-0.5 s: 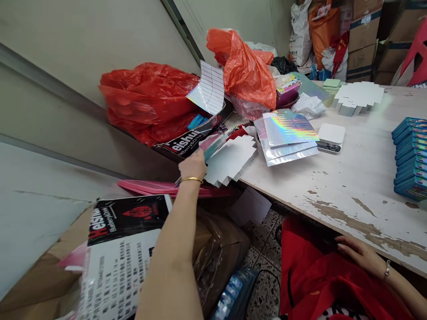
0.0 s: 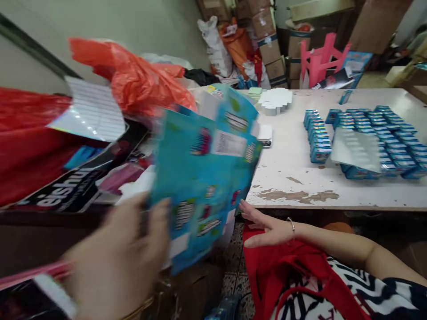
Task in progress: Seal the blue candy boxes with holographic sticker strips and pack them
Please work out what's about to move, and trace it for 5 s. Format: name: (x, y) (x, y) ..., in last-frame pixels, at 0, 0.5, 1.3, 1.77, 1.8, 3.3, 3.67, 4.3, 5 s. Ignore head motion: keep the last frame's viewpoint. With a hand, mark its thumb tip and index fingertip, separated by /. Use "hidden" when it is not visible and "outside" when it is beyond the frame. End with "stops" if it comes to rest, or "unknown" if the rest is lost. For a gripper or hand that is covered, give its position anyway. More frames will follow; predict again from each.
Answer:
stack of flat box blanks: (212, 188) (298, 186) stops
blue and white folding cardboard tray: hidden hidden (297, 184) (299, 185) (299, 185) (299, 180) (298, 180) (298, 176) (297, 175)
right hand: (245, 251)/(240, 201) (322, 195)/(318, 180) (323, 219)/(314, 200) (319, 207)/(314, 200) (320, 207)/(314, 200) (317, 197)/(313, 199) (323, 196)/(318, 192) (317, 197)/(309, 194) (315, 197)/(308, 191)

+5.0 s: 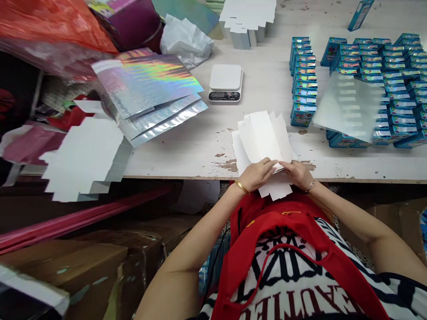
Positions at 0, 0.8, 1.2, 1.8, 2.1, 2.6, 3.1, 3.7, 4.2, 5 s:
blue and white folding cardboard tray: (266, 144) (263, 142) (265, 140) (265, 143) (265, 141) (264, 139) (258, 149) (260, 160) (264, 160) (265, 161)
left hand: (274, 170)/(278, 163) (268, 177)/(250, 156) (270, 174)/(255, 154) unknown
right hand: (287, 171)/(278, 164) (281, 170)/(271, 162) (278, 169)/(272, 165) (280, 171)/(276, 164) (278, 162)/(285, 143) (278, 162)/(278, 141) (278, 162)/(274, 143) (274, 167)/(271, 154) (283, 152)/(279, 149) (281, 150)/(276, 150)

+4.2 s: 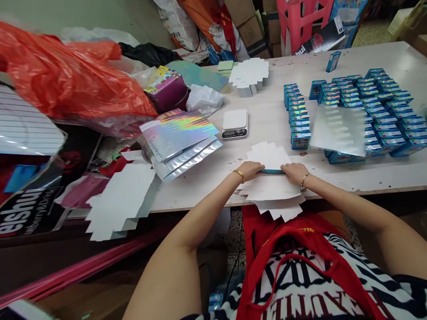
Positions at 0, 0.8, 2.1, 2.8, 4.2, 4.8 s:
blue and white folding cardboard tray: (272, 182) (273, 183) (278, 176) (278, 175) (279, 178) (281, 173)
left hand: (261, 173)/(260, 173) (262, 174)/(264, 174) (272, 190)/(271, 185) (271, 187)/(269, 188) (261, 199)/(270, 196) (285, 190)/(281, 195)
right hand: (287, 173)/(283, 171) (286, 171)/(281, 172) (289, 182)/(286, 177) (287, 183)/(291, 180) (281, 205)/(286, 200) (299, 211)/(291, 189)

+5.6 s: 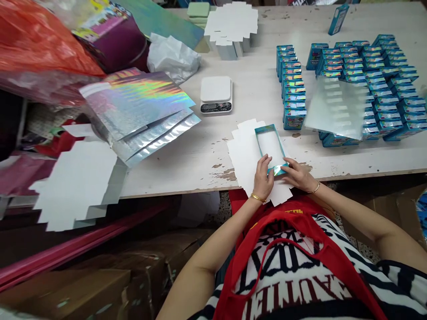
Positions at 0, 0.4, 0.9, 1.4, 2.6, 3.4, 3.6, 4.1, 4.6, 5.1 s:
blue and white folding cardboard tray: (271, 150) (271, 149) (271, 151) (272, 156) (287, 158) (285, 159) (283, 161) (280, 151) (286, 159) (285, 158)
bunch of three blue candy boxes: (294, 114) (294, 114) (294, 114) (294, 114) (288, 113) (290, 133) stops
bunch of three blue candy boxes: (294, 91) (294, 91) (294, 91) (294, 91) (294, 91) (294, 91) (291, 98) (292, 94) (262, 134) (287, 161)
left hand: (272, 169)/(272, 158) (270, 171)/(261, 154) (276, 174)/(281, 169) (284, 156)/(287, 148) (287, 130)/(278, 82) (300, 114)/(297, 81) (299, 106)/(296, 76) (293, 101)/(295, 75) (271, 157)/(251, 96) (286, 176)/(294, 146)
right hand: (283, 177)/(280, 168) (283, 173)/(279, 173) (284, 176)/(282, 174) (286, 166)/(280, 151) (300, 167)/(299, 150) (298, 166)/(295, 150) (297, 166)/(294, 149) (289, 167)/(287, 149) (298, 162)/(295, 150) (300, 162)/(297, 148)

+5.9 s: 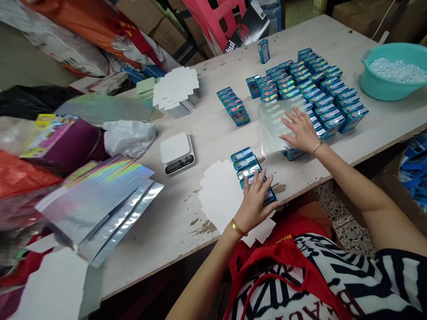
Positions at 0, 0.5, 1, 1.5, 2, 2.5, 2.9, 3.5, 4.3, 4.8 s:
bunch of three blue candy boxes: (259, 189) (258, 190) (258, 190) (258, 190) (258, 190) (258, 190) (258, 190) (258, 190) (258, 190) (253, 198)
clear plastic sleeve: (284, 126) (281, 126) (298, 123) (319, 139) (315, 230) (325, 226) (384, 259) (288, 202) (271, 181) (271, 189)
left hand: (279, 203)/(274, 176) (299, 200)/(301, 184) (309, 144)/(298, 147) (355, 181)/(330, 188) (308, 198)/(300, 211) (318, 208)/(308, 225) (377, 257)/(355, 263) (295, 221)/(302, 217) unknown
right hand: (280, 137)/(279, 124) (285, 123)/(282, 124) (321, 137)/(307, 137) (364, 189)/(377, 157) (329, 204)/(329, 204) (335, 208)/(338, 209) (416, 243)/(405, 240) (296, 203)/(293, 200) (279, 183)/(276, 181) (273, 183)/(267, 183)

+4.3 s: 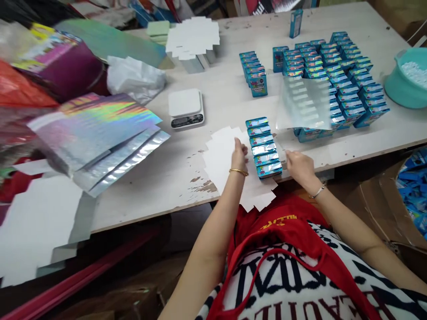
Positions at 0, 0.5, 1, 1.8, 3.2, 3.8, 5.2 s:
blue and white folding cardboard tray: (264, 152) (261, 156) (257, 160) (217, 224) (229, 197) stops
bunch of three blue candy boxes: (260, 132) (257, 134) (254, 136) (210, 196) (229, 174) stops
bunch of three blue candy boxes: (267, 160) (262, 166) (257, 173) (211, 246) (228, 213) stops
clear plastic sleeve: (280, 156) (278, 164) (264, 155) (231, 156) (231, 143) (235, 131) (229, 138)
right hand: (288, 158)/(284, 157) (281, 158)/(275, 158) (272, 165)/(264, 158) (239, 169)/(239, 173) (248, 158)/(241, 152) (244, 155)/(242, 159) (246, 165)/(252, 165)

